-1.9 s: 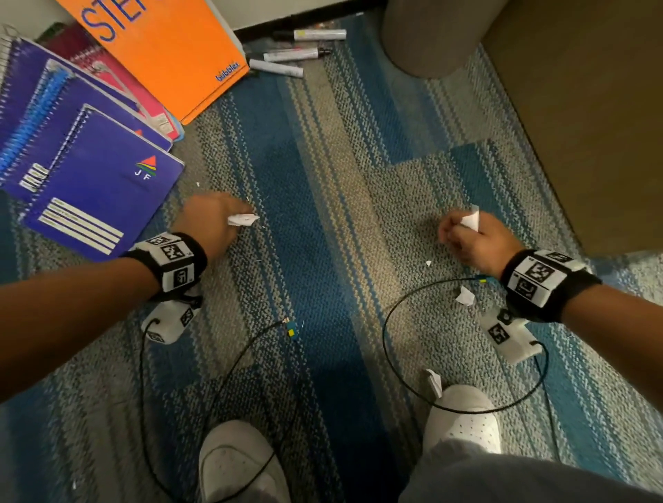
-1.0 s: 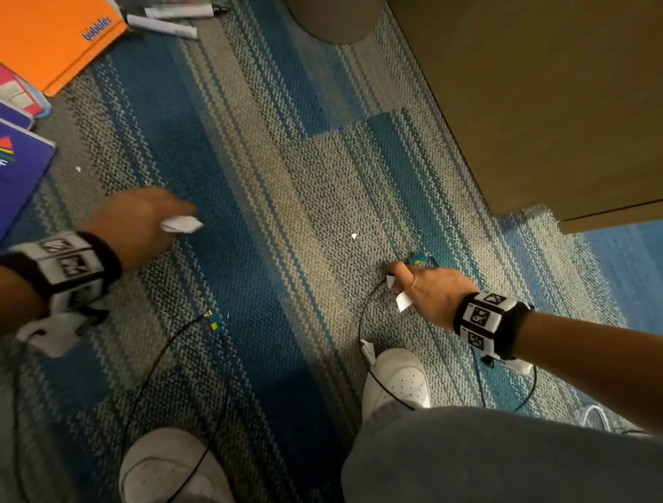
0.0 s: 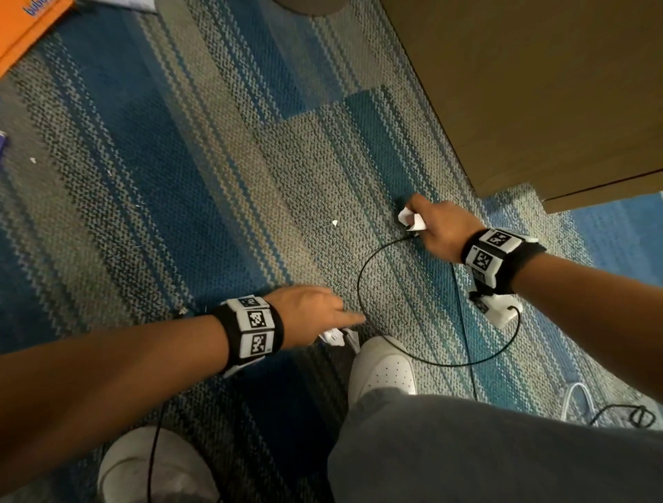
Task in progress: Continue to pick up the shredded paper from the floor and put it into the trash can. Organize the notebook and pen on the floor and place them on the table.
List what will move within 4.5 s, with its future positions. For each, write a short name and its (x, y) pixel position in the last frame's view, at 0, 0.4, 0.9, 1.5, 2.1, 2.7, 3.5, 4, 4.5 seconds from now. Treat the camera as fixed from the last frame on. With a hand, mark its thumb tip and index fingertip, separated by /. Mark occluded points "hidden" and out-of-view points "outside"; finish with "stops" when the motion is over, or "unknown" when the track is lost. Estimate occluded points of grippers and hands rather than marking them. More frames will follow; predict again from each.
white paper scraps: (331, 337) (307, 296) (44, 183) (51, 165) outside outside hidden hidden hidden
white paper scraps: (415, 222) (353, 220) (342, 242) (306, 140) outside outside hidden hidden hidden
crumpled white paper scrap: (404, 216) (342, 207) hidden hidden hidden hidden hidden hidden hidden
orange steno pad: (23, 25) (23, 25) (23, 25) (23, 25) (23, 25) (23, 25) (23, 25) (23, 25) outside
left hand: (318, 318)/(365, 311) (297, 301)/(300, 298) (61, 179)/(53, 189) (31, 173)/(38, 168) (71, 17)/outside outside outside outside outside
right hand: (422, 228)/(408, 214) (366, 224)/(342, 203) (343, 233)/(334, 212) (323, 142)/(301, 131) outside outside outside unknown

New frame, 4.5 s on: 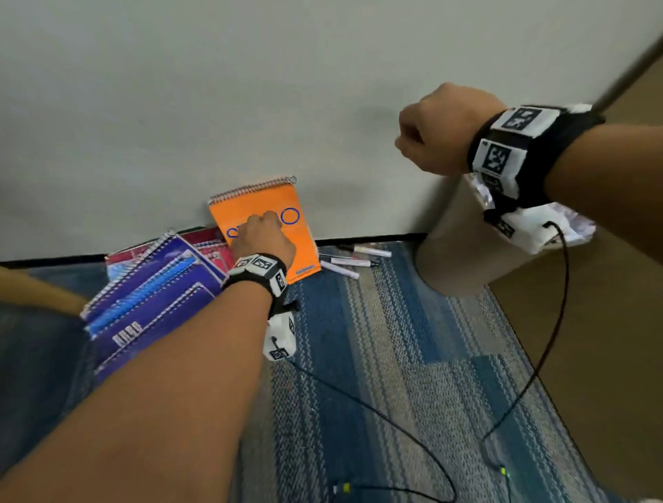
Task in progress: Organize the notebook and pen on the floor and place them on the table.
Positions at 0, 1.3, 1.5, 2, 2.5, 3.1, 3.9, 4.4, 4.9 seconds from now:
orange steno pad: (271, 223) (304, 335) (307, 339) (308, 338) (304, 273) (283, 292) (288, 322) (303, 321) (303, 318)
maroon steno pad: (197, 238) (197, 238) (197, 238) (197, 238) (197, 238) (197, 238) (197, 238) (197, 238) (188, 271)
bunch of purple spiral notebooks: (150, 290) (188, 314) (194, 315) (178, 347) (202, 346) (182, 348) (140, 416) stops
left hand: (276, 239)/(276, 226) (151, 312)/(116, 281) (168, 297)/(132, 258) (111, 341)/(102, 328) (171, 306)/(142, 270) (155, 338)/(136, 325) (197, 295)/(183, 276) (192, 310)/(195, 295) (141, 287)/(124, 293)
right hand: (398, 136)/(414, 144) (314, 323)/(328, 317) (324, 326)/(336, 313) (319, 319)/(329, 306) (318, 251)/(306, 239) (310, 289)/(302, 282) (301, 301)/(304, 298) (313, 293)/(311, 302) (312, 296)/(309, 296)

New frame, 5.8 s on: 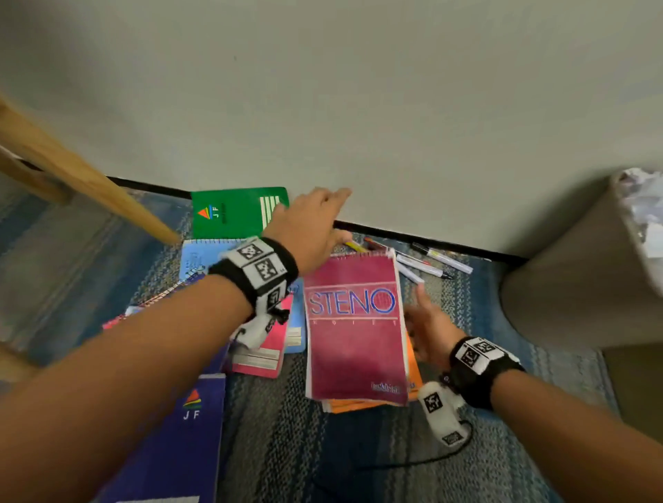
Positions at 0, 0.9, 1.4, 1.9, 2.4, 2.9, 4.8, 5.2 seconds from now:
orange steno pad: (412, 375) (376, 253) (341, 145) outside outside outside hidden hidden
maroon steno pad: (355, 327) (369, 283) outside outside outside outside hidden hidden
bunch of purple spiral notebooks: (212, 358) (212, 358) (212, 358) (212, 358) (212, 358) (212, 358) (212, 358) (200, 333)
left hand: (349, 234)/(347, 195) (335, 289)/(319, 255) (186, 8)/outside unknown
right hand: (410, 285)/(377, 313) (388, 296)/(391, 272) (320, 61)/outside outside outside outside (208, 269)/(227, 259) (208, 326)/(219, 290)

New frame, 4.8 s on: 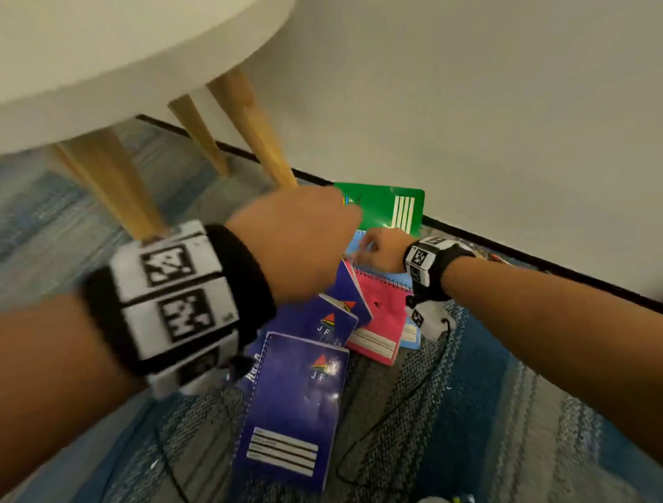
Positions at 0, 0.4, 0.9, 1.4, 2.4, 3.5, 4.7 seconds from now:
bunch of purple spiral notebooks: (321, 313) (308, 309) (320, 299) (263, 245) (280, 342) (289, 409) (289, 409)
pink spiral notebook: (379, 316) (379, 316) (379, 316) (356, 313) (324, 426) (300, 308) (300, 308)
light blue spiral notebook: (410, 327) (410, 327) (409, 339) (409, 348) (335, 360) (321, 386) (347, 396)
small white paper scrap: hidden hidden hidden hidden (279, 256) (280, 254) (467, 263)
left hand: (344, 216)/(346, 213) (284, 328)/(251, 303) (296, 285)/(284, 267) (242, 228)/(230, 221) (290, 357)/(287, 355) (262, 274)/(271, 260) (420, 290)/(444, 262)
right hand: (352, 255)/(363, 249) (338, 305)/(350, 275) (334, 264)/(321, 248) (377, 322)/(383, 283) (400, 393)/(373, 374) (359, 343)/(370, 330) (468, 262)/(470, 284)

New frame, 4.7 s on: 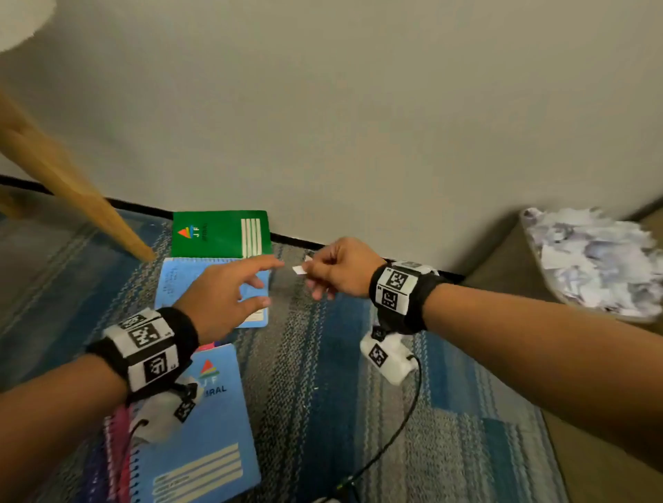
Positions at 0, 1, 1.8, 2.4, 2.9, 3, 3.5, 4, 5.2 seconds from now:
purple spiral notebook: outside outside outside (264, 260) hidden hidden hidden hidden hidden
bunch of purple spiral notebooks: (101, 462) (101, 462) (144, 328) (173, 237) (180, 286) (185, 298) (122, 247) hidden hidden
pink spiral notebook: (121, 446) (121, 446) (156, 344) (192, 259) (183, 318) (188, 327) (112, 377) (212, 405) hidden
light blue spiral notebook: (197, 436) (197, 436) (173, 438) (204, 335) (198, 337) (197, 344) (168, 317) (176, 357) (190, 418)
light blue spiral notebook: (202, 282) (202, 282) (202, 282) (202, 282) (202, 282) (202, 282) (202, 282) (221, 294) (184, 358)
green spiral notebook: (221, 234) (221, 234) (221, 234) (221, 234) (221, 234) (221, 234) (221, 234) (221, 234) (227, 259)
left hand: (268, 301)/(282, 270) (168, 286)/(167, 294) (169, 400)/(169, 397) (192, 327)/(166, 273) (181, 342)/(160, 283) (186, 345)/(159, 286) (135, 302)/(125, 275) (146, 337)/(134, 342) (159, 347)/(129, 342)
right hand: (303, 267)/(308, 285) (306, 261)/(328, 276) (206, 425)/(201, 399) (226, 333)/(244, 291) (228, 335)/(241, 282) (225, 349)/(235, 301) (190, 305)/(215, 275) (236, 300)/(249, 262) (242, 293)/(251, 267)

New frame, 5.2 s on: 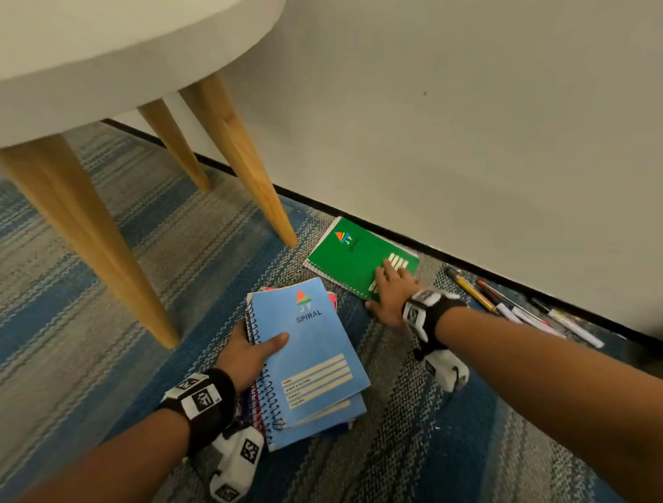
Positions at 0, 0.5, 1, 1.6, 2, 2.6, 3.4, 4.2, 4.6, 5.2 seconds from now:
light blue spiral notebook: (316, 425) (324, 415) (351, 372) (378, 343) hidden hidden hidden hidden hidden hidden
light blue spiral notebook: (308, 349) (309, 344) (339, 288) (321, 191) (366, 191) (424, 119) outside hidden hidden hidden
green spiral notebook: (360, 259) (377, 291) (454, 201) (404, 240) (425, 260) (378, 309) (556, 118) hidden outside outside
left hand: (291, 334)/(265, 319) (294, 327)/(274, 322) (326, 277)/(315, 268) (336, 178)/(327, 199) (419, 244)/(368, 183) (352, 319)/(327, 246) (468, 154)/outside unknown
right hand: (368, 297)/(380, 271) (389, 307)/(397, 292) (514, 219)/(475, 197) (428, 249)/(438, 228) (421, 270)/(419, 239) (393, 308)/(404, 260) (536, 166)/(526, 111) unknown

